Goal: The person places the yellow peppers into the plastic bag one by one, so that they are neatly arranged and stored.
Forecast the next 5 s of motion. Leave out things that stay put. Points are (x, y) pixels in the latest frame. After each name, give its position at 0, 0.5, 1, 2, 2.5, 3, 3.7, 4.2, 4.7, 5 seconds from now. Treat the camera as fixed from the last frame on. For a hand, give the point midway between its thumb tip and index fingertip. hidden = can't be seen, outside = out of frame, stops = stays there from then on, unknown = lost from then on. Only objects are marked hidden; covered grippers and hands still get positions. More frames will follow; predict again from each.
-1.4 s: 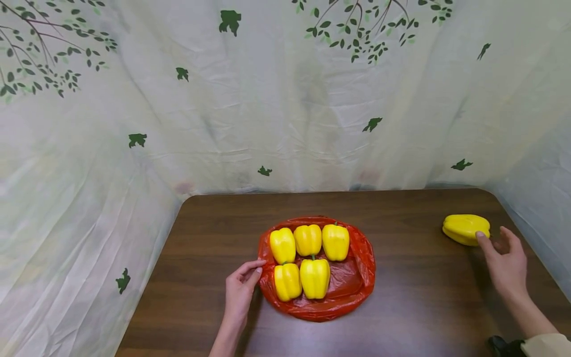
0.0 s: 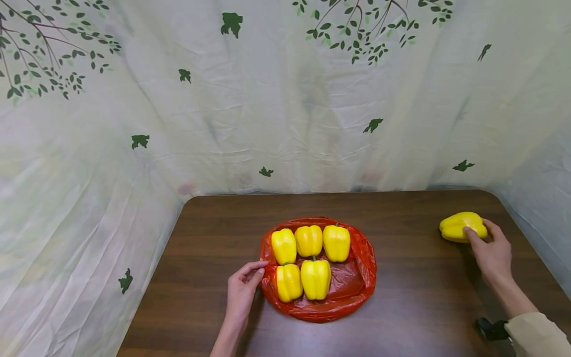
yellow bell pepper: (463, 227) (458, 225) (456, 227) (451, 230) (439, 230) (421, 233) (399, 239) (382, 244) (365, 253) (355, 260)
right hand: (468, 224) (457, 221) (457, 225) (453, 226) (441, 227) (423, 229) (399, 232) (382, 236) (363, 243) (350, 249)

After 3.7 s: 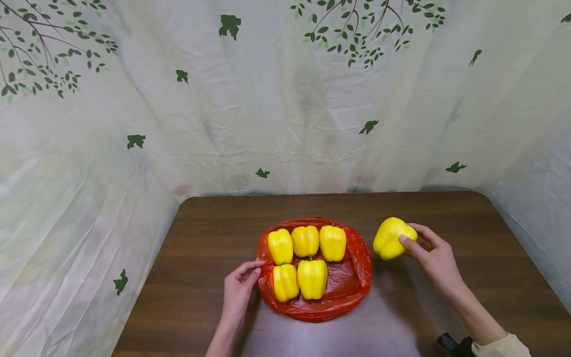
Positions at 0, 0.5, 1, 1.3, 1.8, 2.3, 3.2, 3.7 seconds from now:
yellow bell pepper: (393, 239) (378, 243) (361, 252) (351, 259) (344, 272) (343, 277) (341, 273) (340, 273)
right hand: (394, 232) (377, 235) (359, 243) (347, 249) (336, 261) (334, 268) (336, 264) (333, 268)

